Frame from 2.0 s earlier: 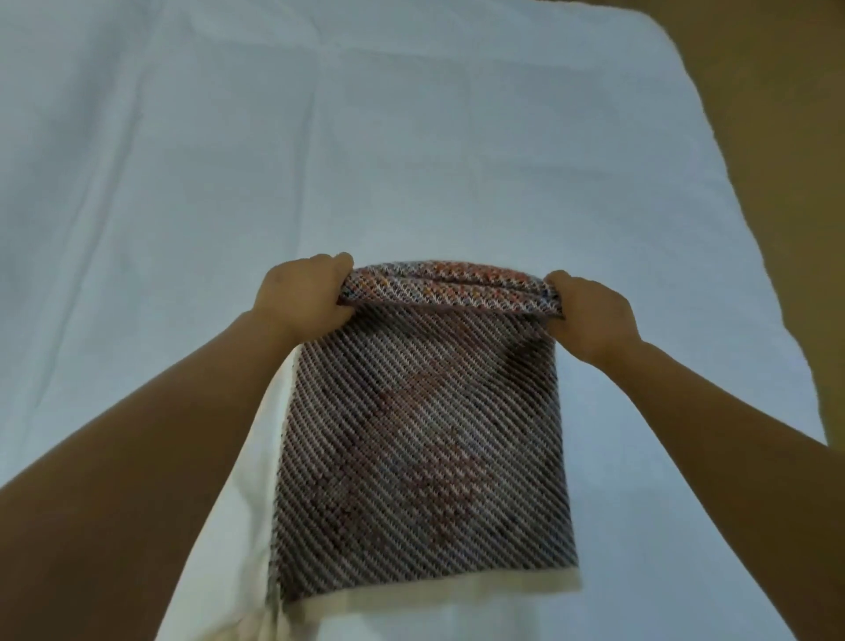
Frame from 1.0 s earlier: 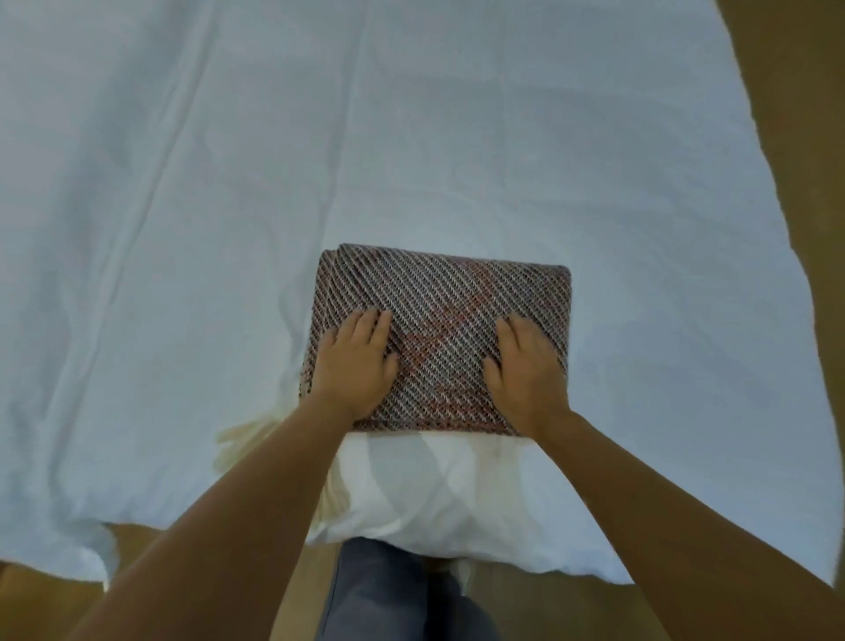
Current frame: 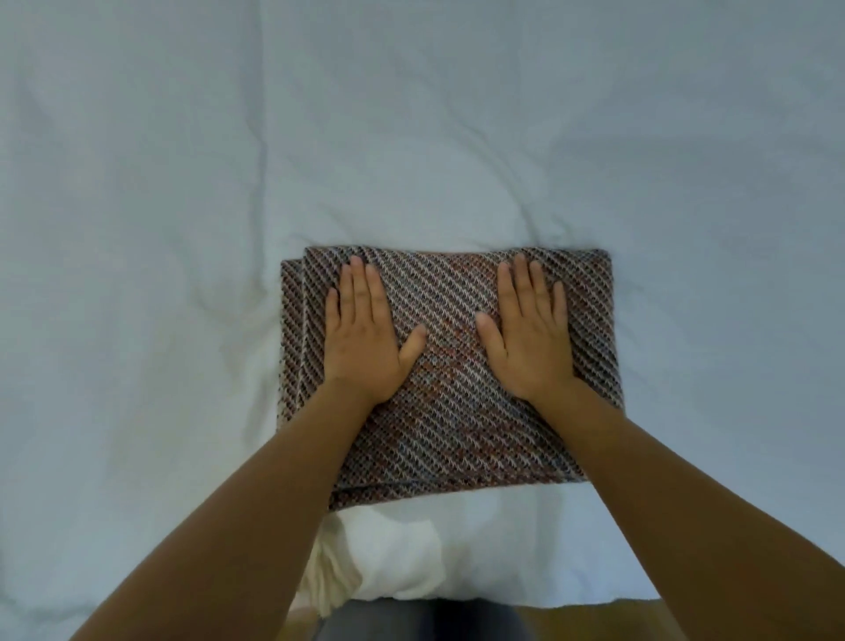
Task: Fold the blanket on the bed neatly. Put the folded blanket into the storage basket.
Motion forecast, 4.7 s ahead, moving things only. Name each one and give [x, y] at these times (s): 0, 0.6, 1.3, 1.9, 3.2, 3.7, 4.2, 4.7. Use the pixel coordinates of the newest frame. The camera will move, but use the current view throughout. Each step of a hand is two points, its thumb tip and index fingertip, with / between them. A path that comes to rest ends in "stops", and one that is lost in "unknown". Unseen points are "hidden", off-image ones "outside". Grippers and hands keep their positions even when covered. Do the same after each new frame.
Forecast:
brown-grey woven blanket with tassels: [449, 370] [455, 390] [453, 390] [575, 440] outside outside outside outside
left hand: [423, 318]/[366, 260] [395, 475]/[326, 423] [371, 365]/[303, 349] [536, 404]/[481, 349] outside unknown
right hand: [482, 309]/[507, 258] [540, 454]/[561, 398] [522, 397]/[604, 328] [673, 441]/[704, 407] outside unknown

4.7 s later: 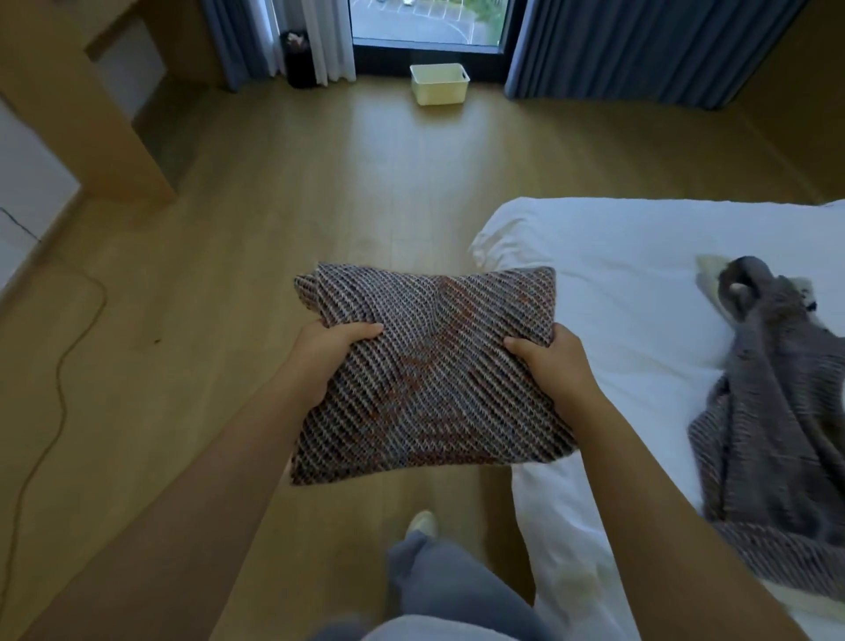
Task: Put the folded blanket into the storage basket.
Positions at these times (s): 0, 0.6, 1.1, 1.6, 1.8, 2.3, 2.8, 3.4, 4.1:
brown-grey woven blanket with tassels: [433, 370] [426, 87] outside outside outside outside outside outside [439, 30]
left hand: [383, 323]/[367, 322] [398, 123]/[386, 140] [425, 39]/[412, 58] outside/[425, 7] outside outside outside [450, 17]/[447, 20] [423, 70]/[418, 72]
right hand: [504, 334]/[517, 321] [480, 131]/[488, 131] [488, 48]/[493, 45] outside outside outside outside [476, 8]/[479, 9] [452, 67]/[454, 68]

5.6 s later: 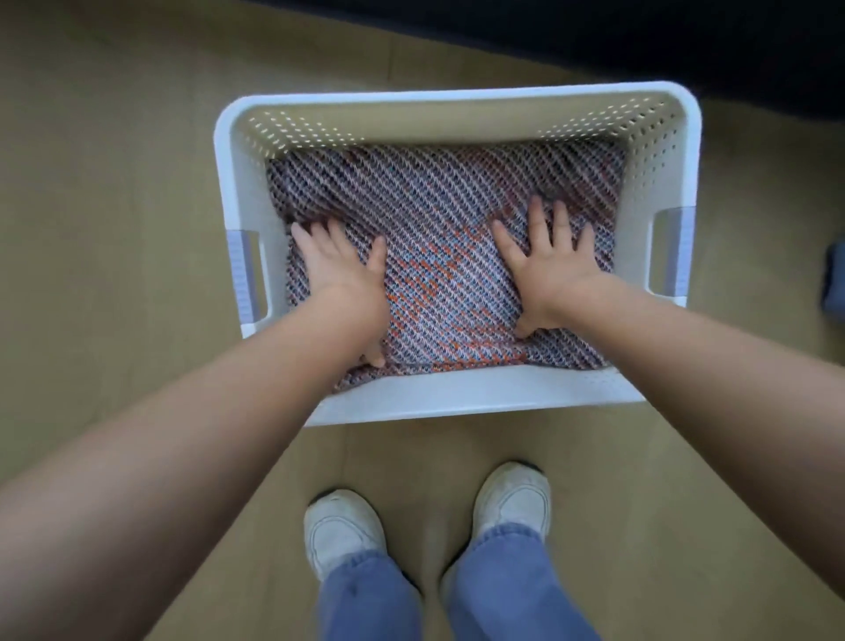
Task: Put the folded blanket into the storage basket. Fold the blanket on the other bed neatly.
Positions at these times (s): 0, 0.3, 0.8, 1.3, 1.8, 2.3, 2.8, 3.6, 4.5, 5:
brown-grey woven blanket with tassels: [446, 258] [461, 311] [461, 311] [461, 311] hidden hidden hidden hidden hidden hidden
left hand: [392, 355]/[378, 222] [446, 342]/[428, 232] unknown
right hand: [507, 327]/[496, 210] [453, 335]/[463, 262] unknown

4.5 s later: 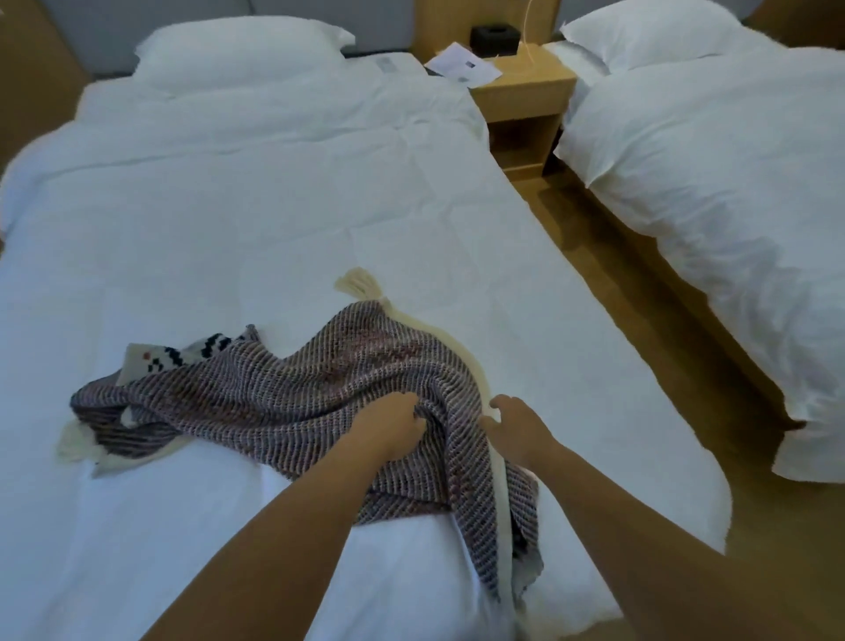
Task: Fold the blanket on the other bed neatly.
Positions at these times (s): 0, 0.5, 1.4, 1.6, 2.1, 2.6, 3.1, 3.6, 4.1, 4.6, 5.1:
orange, blue and black geometric blanket: [337, 403] [344, 398] [336, 485] [285, 533] [257, 547] [259, 524] [279, 463] [273, 428] [401, 332] [484, 370] [496, 372]
left hand: [423, 417]/[416, 393] [432, 389]/[420, 391] [157, 561]/[166, 568] outside outside [111, 457]/[100, 457] [163, 344]/[105, 395] [177, 297]/[169, 281] [356, 164]/[366, 149] [471, 252]/[445, 240] [490, 264]/[489, 270]
right hand: [478, 414]/[490, 404] [447, 365]/[470, 350] [202, 640]/outside outside outside [214, 394]/[219, 398] [216, 364]/[243, 332] [282, 278]/[280, 272] [519, 197]/[518, 189] [575, 305]/[598, 298] [622, 284]/[622, 279]

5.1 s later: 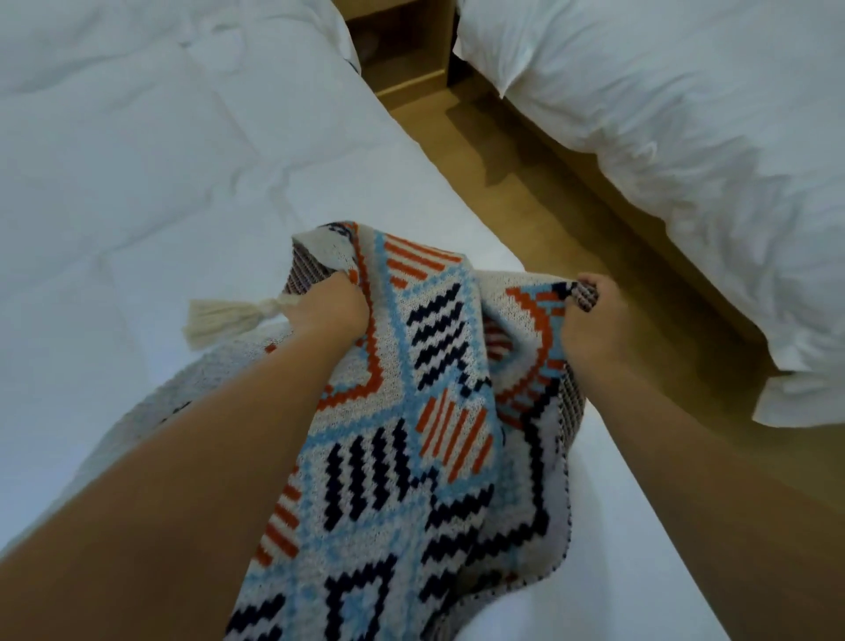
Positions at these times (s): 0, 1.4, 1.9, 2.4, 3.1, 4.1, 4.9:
orange, blue and black geometric blanket: [389, 489] [410, 426] [418, 436] [431, 387] [418, 419] [318, 603] outside
left hand: [348, 287]/[348, 297] [423, 274]/[405, 272] [403, 303]/[409, 281] [402, 164]/[399, 160] [472, 292]/[456, 268] outside outside/[582, 621]
right hand: [576, 288]/[575, 275] [528, 238]/[523, 254] [573, 272]/[575, 290] [570, 250]/[571, 274] [559, 318]/[573, 307] [717, 598]/[731, 597] [666, 627]/[663, 627]

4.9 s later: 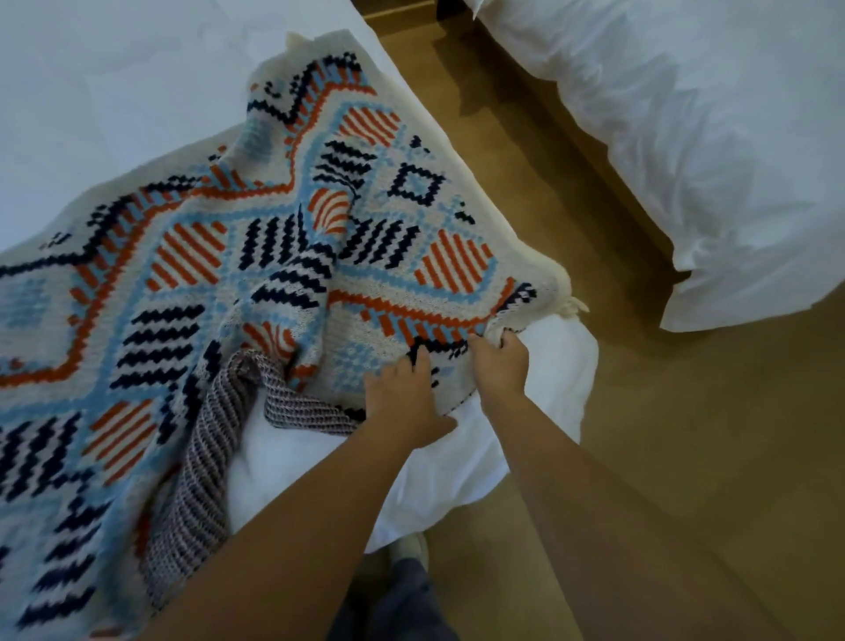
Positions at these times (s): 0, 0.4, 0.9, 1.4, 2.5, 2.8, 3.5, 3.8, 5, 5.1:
orange, blue and black geometric blanket: [231, 324] [240, 314] [240, 313] [187, 356] [55, 404] outside outside outside outside outside
left hand: [456, 410]/[420, 340] [422, 373]/[444, 333] [448, 411]/[443, 366] [272, 421]/[276, 381] outside outside outside outside outside outside
right hand: [471, 334]/[470, 336] [518, 290]/[496, 291] [545, 374]/[561, 377] [289, 376]/[297, 371] outside outside outside outside outside outside

